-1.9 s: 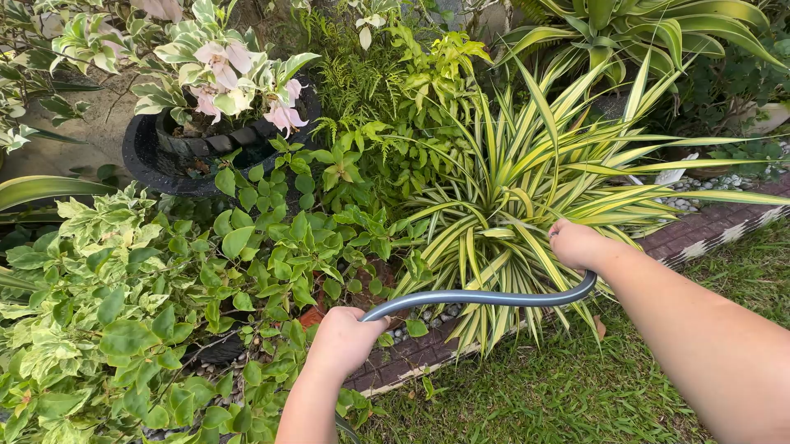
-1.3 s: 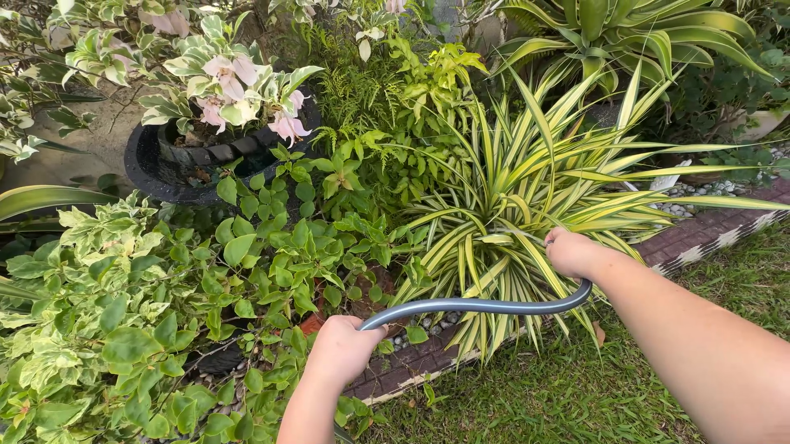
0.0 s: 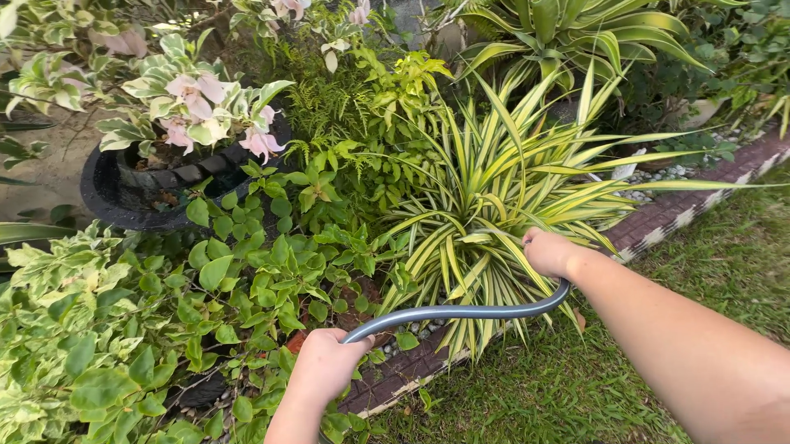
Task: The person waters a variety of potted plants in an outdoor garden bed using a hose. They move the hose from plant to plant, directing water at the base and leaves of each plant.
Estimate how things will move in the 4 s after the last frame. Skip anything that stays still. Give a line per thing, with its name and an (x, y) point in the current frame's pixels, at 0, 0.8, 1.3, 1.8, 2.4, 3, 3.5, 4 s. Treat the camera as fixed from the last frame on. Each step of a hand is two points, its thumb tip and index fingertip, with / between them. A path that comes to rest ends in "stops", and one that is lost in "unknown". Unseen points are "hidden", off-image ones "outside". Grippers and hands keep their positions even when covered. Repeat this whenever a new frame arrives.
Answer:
blue-gray garden hose: (467, 312) (480, 306) (616, 266) outside outside outside outside outside
left hand: (373, 339)/(364, 360) (398, 340)/(375, 353) (515, 288)/(492, 323) (785, 264)/(763, 301) outside outside outside (763, 85)/(770, 102)
right hand: (555, 258)/(540, 258) (540, 236)/(532, 236) (651, 170)/(634, 173) outside outside outside outside outside

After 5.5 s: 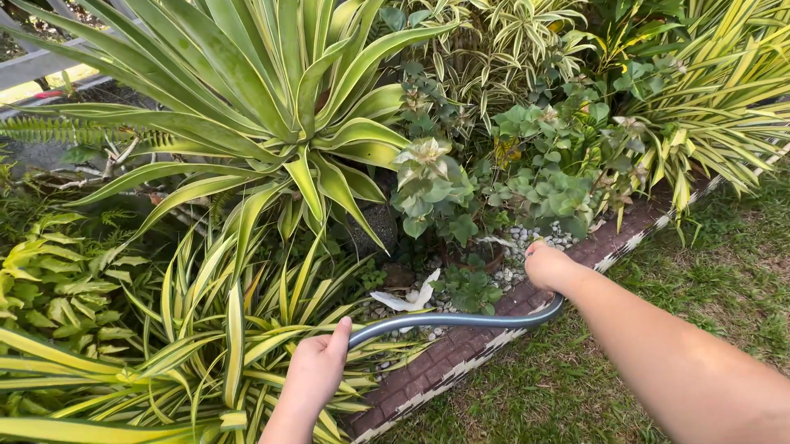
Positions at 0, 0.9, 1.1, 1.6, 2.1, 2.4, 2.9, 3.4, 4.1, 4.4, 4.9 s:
blue-gray garden hose: (463, 319) (464, 323) (463, 326) (463, 335) (464, 360) (488, 363) (466, 323) (365, 316) (304, 306) (318, 315) (332, 353)
left hand: (349, 319)/(330, 361) (337, 335)/(345, 377) (335, 340)/(346, 381) (337, 351)/(346, 391) (393, 323)/(395, 374) (488, 274)/(472, 255) (423, 244)/(411, 216) (311, 186)/(287, 161) (156, 213)/(169, 181) (159, 276)/(171, 258) (184, 310)/(205, 295)
right hand: (556, 292)/(543, 270) (532, 263)/(534, 267) (535, 266)/(536, 269) (540, 275)/(541, 274) (519, 244)/(517, 242) (487, 227)/(483, 233) (418, 231)/(439, 221) (364, 234)/(362, 219) (392, 277)/(416, 308) (407, 246)/(437, 273) (426, 286)/(452, 318)

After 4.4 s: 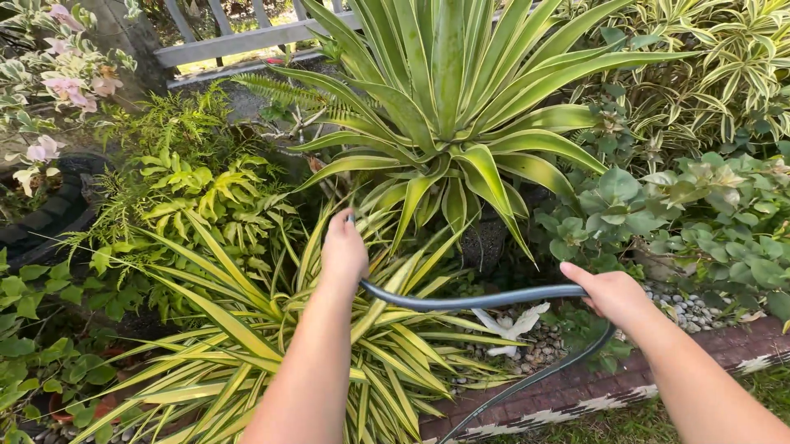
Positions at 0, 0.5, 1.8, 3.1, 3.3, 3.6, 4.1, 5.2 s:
blue-gray garden hose: (463, 303) (462, 345) (415, 255) (420, 267) (422, 261) (424, 260) (424, 261) (421, 254)
left hand: (345, 224)/(350, 212) (347, 260)/(361, 253) (312, 246)/(323, 236) (319, 225)/(320, 231) (321, 218)/(324, 226) stops
right hand: (562, 266)/(591, 303) (568, 312)/(592, 355) (511, 232)/(527, 261) (525, 258)/(534, 290) (529, 254)/(539, 284) (532, 255)/(542, 287) (532, 257)/(550, 286) (525, 232)/(535, 284)

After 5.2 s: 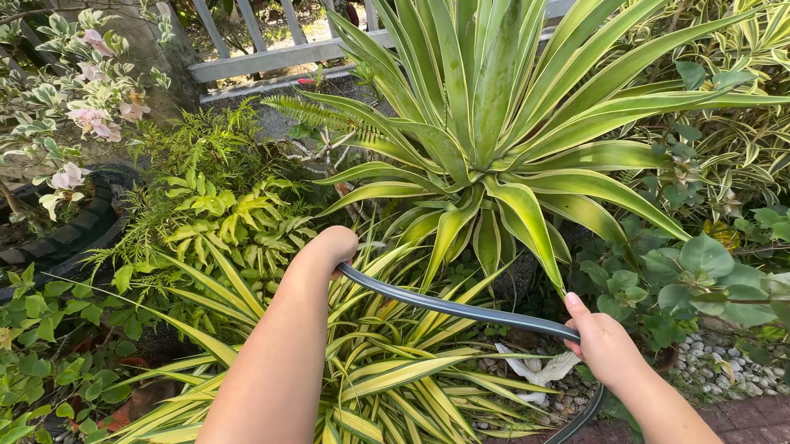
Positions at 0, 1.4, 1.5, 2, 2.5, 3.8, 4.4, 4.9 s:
blue-gray garden hose: (449, 308) (453, 309) (452, 310) (448, 314) (440, 322) (452, 322) (451, 313) (469, 292)
left hand: (341, 257)/(344, 268) (341, 258)/(347, 270) (340, 260)/(345, 272) (337, 261)/(344, 274) (337, 268)/(343, 274) (347, 264)/(352, 274) (337, 261)/(344, 271) (332, 229)/(330, 243)
right hand: (571, 294)/(581, 356) (566, 294)/(583, 357) (562, 298)/(579, 359) (560, 307)/(595, 353) (552, 330)/(584, 366) (580, 315)/(588, 364) (572, 286)/(575, 353) (580, 358)/(588, 371)

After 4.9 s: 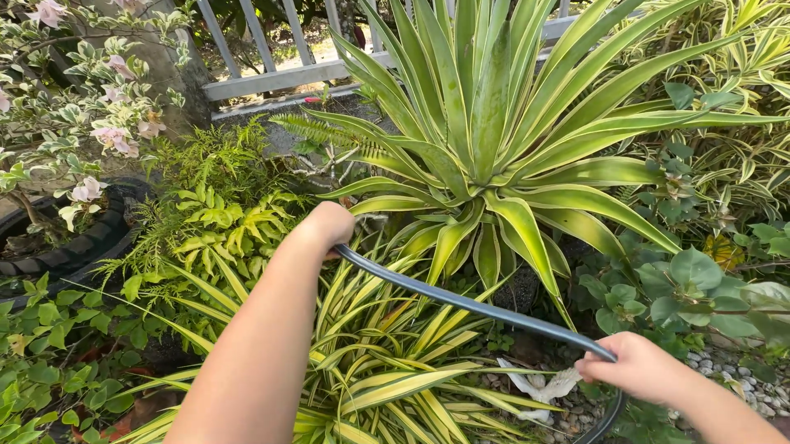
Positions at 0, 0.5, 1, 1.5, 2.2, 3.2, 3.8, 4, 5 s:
blue-gray garden hose: (467, 303) (511, 322) (526, 353) (539, 396) outside outside outside outside outside
left hand: (334, 240)/(332, 254) (368, 232)/(381, 226) (393, 276)/(415, 271) (402, 293)/(426, 287) (518, 309)/(526, 309) (435, 280)/(435, 279) (443, 276)/(449, 281) (457, 274)/(471, 278) (665, 352)/(676, 357)
right hand: (579, 371)/(586, 384) (680, 328)/(692, 371) (707, 326)/(720, 363) (712, 378)/(722, 419) outside (673, 398)/(686, 435) (684, 384)/(694, 422) (716, 383)/(740, 426) outside

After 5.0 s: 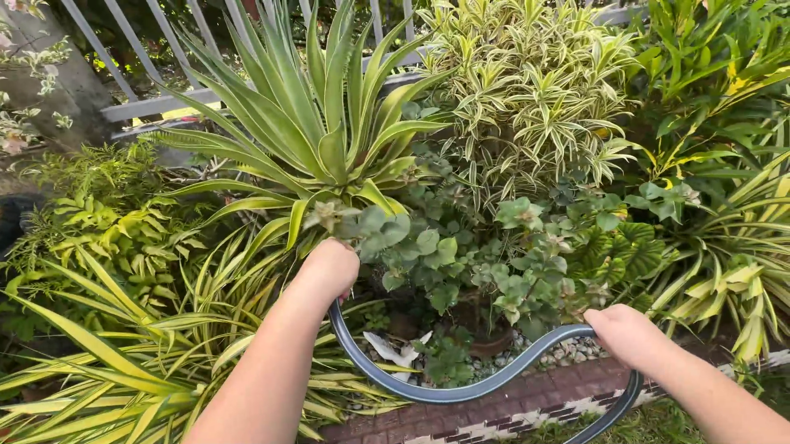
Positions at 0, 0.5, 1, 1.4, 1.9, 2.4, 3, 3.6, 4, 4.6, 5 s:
blue-gray garden hose: (442, 396) (377, 408) (318, 391) (309, 369) (321, 348) (317, 338) (302, 348) stops
left hand: (338, 277)/(349, 281) (298, 245)/(312, 255) (261, 230)/(267, 245) (283, 226)/(277, 236) (290, 213)/(285, 226) (271, 214)/(273, 214) (273, 212)/(269, 217) (282, 205)/(273, 218) (285, 205)/(276, 220) (285, 209)/(272, 224) (284, 201)/(277, 222)
right hand: (587, 315)/(601, 345) (511, 343)/(530, 362) (468, 346)/(468, 334) (424, 318)/(428, 344) (439, 316)/(446, 319) (429, 299)/(435, 321) (415, 307)/(423, 330) (416, 309)/(421, 335) (421, 313)/(427, 339) (415, 311)/(419, 340) (415, 309)/(418, 337)

